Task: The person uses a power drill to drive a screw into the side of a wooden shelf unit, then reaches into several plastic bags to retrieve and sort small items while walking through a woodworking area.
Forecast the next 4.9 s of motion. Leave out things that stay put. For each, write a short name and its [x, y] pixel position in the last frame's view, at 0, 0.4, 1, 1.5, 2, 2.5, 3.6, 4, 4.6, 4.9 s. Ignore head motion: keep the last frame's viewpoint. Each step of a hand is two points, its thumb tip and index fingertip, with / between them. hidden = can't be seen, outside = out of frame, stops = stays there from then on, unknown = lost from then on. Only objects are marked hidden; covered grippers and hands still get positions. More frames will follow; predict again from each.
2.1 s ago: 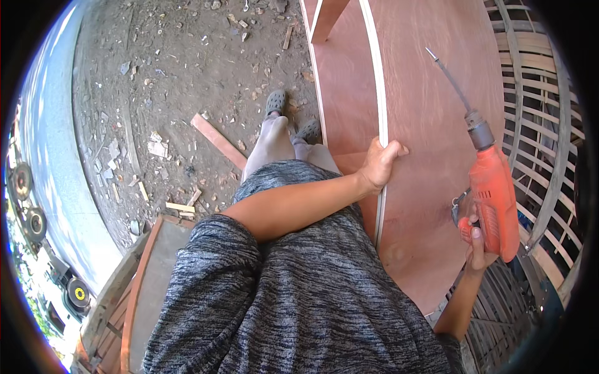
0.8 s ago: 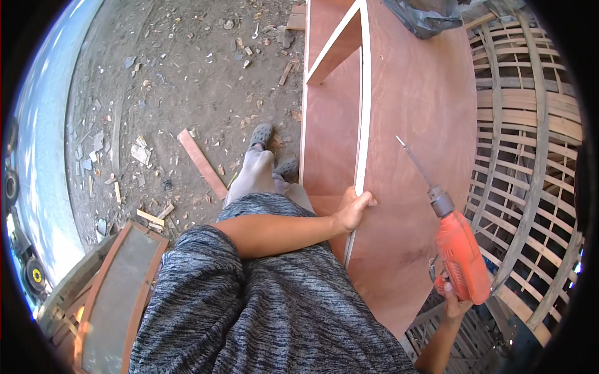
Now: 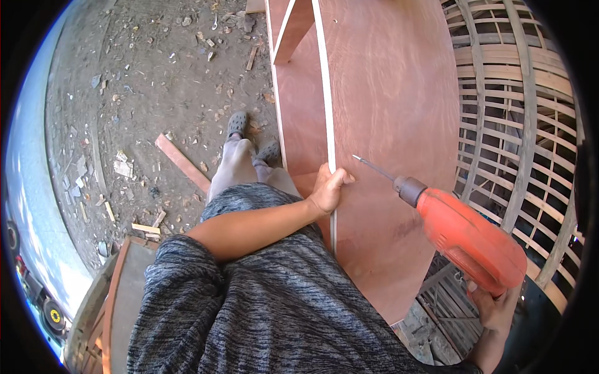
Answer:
orange power drill: [463, 236] [459, 236] [455, 231] [456, 207] [442, 205] [429, 189] [423, 178] [417, 163] [412, 158] [424, 171]
left hand: [345, 175]/[350, 182] [346, 176]/[351, 183] [347, 176]/[350, 182] [347, 178]/[352, 185] [345, 177]/[349, 185] [351, 183]/[355, 185] stops
right hand: [472, 289]/[488, 248] [471, 290]/[483, 247] [472, 281]/[493, 227] [488, 260]/[495, 204] [465, 272]/[487, 203] [461, 279]/[478, 192] [465, 234]/[474, 171] [462, 219]/[473, 160] [469, 207]/[465, 149] [482, 217]/[475, 158]

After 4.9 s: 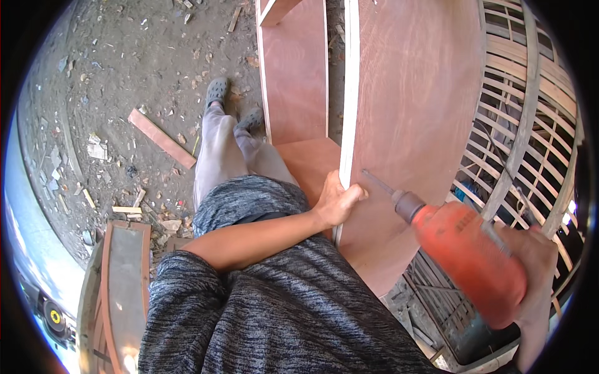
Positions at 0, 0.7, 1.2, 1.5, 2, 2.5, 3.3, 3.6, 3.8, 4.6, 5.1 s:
orange power drill: [466, 258] [497, 236] [442, 212] [424, 208] [412, 204] [419, 211] stops
left hand: [357, 194]/[360, 194] [372, 186]/[375, 176] [368, 176]/[361, 161] [351, 157]/[357, 159] [347, 156]/[354, 153] [368, 155]/[365, 146] [387, 35]/[365, 1] [389, 33]/outside [380, 37]/outside outside outside
right hand: [490, 276]/[503, 231] [509, 264]/[527, 238] [438, 240]/[461, 225] [412, 227]/[439, 218] [406, 228]/[429, 214] [386, 264]/[417, 253] [326, 264]/[350, 243] [354, 229]/[382, 208] [409, 169]/[449, 148] outside outside

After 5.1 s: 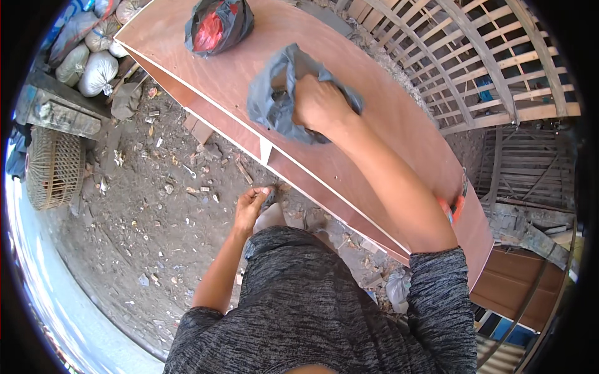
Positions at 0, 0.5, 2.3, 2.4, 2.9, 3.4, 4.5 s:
orange power drill: [451, 209] [451, 209] [439, 213] [439, 211] [479, 221] [482, 252] [480, 255]
left hand: [268, 190]/[269, 192] [359, 255]/[359, 245] [387, 286]/[388, 286] [389, 286]/[389, 286] [399, 279]/[398, 275] [412, 263]/[413, 260] [423, 265]/[425, 258]
right hand: [302, 108]/[299, 105] [441, 252]/[442, 248] [450, 214]/[450, 205] [449, 212]/[451, 203] [480, 227]/[488, 216] [491, 261]/[493, 243] [483, 264]/[487, 247]

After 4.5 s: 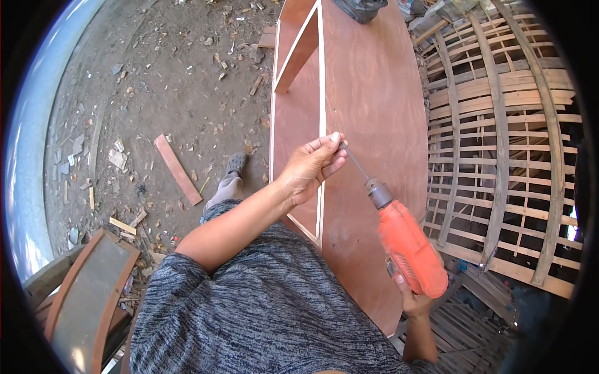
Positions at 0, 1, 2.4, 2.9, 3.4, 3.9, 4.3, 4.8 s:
orange power drill: [409, 245] [425, 254] [426, 253] [419, 257] [420, 269] [422, 261] [427, 260] [414, 264]
small silver screw: [341, 142] [369, 146] [368, 152] [366, 155] [343, 159] [343, 159] [343, 159] [344, 170]
left hand: [336, 138]/[343, 141] [322, 194]/[341, 204] [345, 227]/[325, 228] [355, 238]/[327, 221] [352, 238]/[333, 221] [343, 238]/[326, 219] [337, 157]/[341, 148] [341, 170]/[342, 171]
right hand: [398, 282]/[421, 253] [407, 289]/[416, 271] [408, 285]/[419, 267] [402, 288]/[412, 270] [414, 299]/[427, 284] [420, 294]/[434, 269] [420, 295]/[435, 274] [409, 298]/[429, 272]

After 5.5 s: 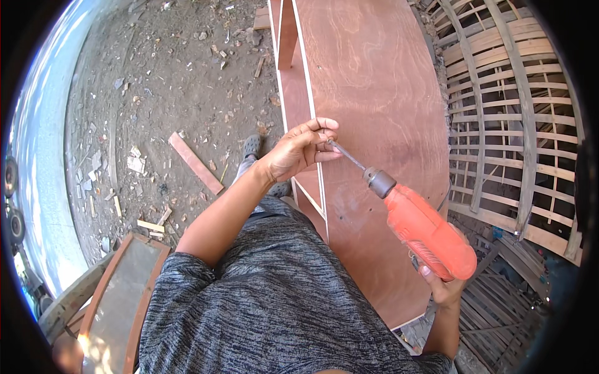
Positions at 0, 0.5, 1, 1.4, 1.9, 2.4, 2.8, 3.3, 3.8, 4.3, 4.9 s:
orange power drill: [425, 228] [425, 229] [427, 236] [431, 242] [437, 251] [441, 262] [439, 257] [438, 248] [442, 227] [439, 226] [440, 223]
small silver screw: [330, 141] [330, 140] [338, 144] [351, 141] [356, 152] [344, 184] [344, 183] [341, 181] [337, 178] stops
left hand: [325, 134]/[337, 127] [328, 135]/[338, 129] [333, 141]/[340, 134] [343, 154]/[348, 153] [356, 210]/[326, 190] [356, 201]/[333, 188] [327, 186]/[334, 169] [340, 184]/[347, 178] [335, 178]/[344, 176] stops
right hand: [424, 274]/[445, 232] [423, 273]/[440, 238] [423, 277]/[443, 242] [424, 281]/[447, 251] [431, 288]/[451, 259] [441, 299]/[464, 261] [440, 294]/[465, 255] [447, 285]/[466, 245] [456, 274]/[480, 231] [453, 271]/[479, 224] [453, 269]/[480, 220]

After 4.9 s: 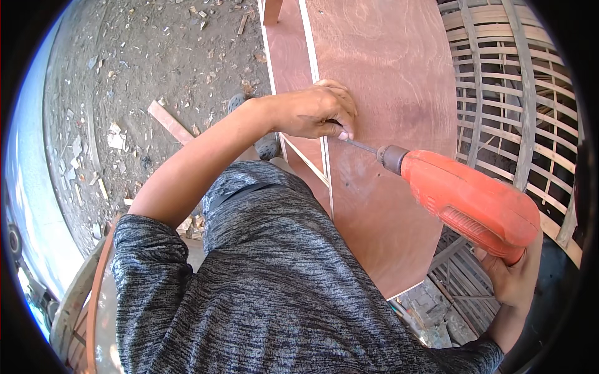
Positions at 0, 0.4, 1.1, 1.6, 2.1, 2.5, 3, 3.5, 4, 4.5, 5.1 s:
orange power drill: [464, 200] [465, 200] [457, 202] [456, 214] [459, 213] [455, 214] [457, 208] [458, 203] [455, 205] stops
small silver screw: [346, 138] [345, 138] [337, 135] [333, 132] [336, 133] [336, 131] [335, 131] stops
left hand: [344, 140]/[351, 136] [344, 139]/[351, 134] [335, 136]/[349, 127] [357, 161]/[356, 149] [347, 169]/[355, 160] [354, 166]/[337, 148] [357, 168]/[339, 138] [359, 166]/[342, 133] [355, 169]/[340, 137] [354, 172]/[332, 150] [319, 130]/[351, 143]
right hand: [478, 253]/[505, 202] [478, 254]/[507, 199] [480, 254]/[492, 192] [478, 270]/[496, 198] [477, 249]/[501, 200] [474, 243]/[495, 202] [479, 250]/[498, 197] [481, 244]/[498, 192] [472, 255]/[496, 194] [473, 277]/[491, 187] [482, 260]/[492, 183]

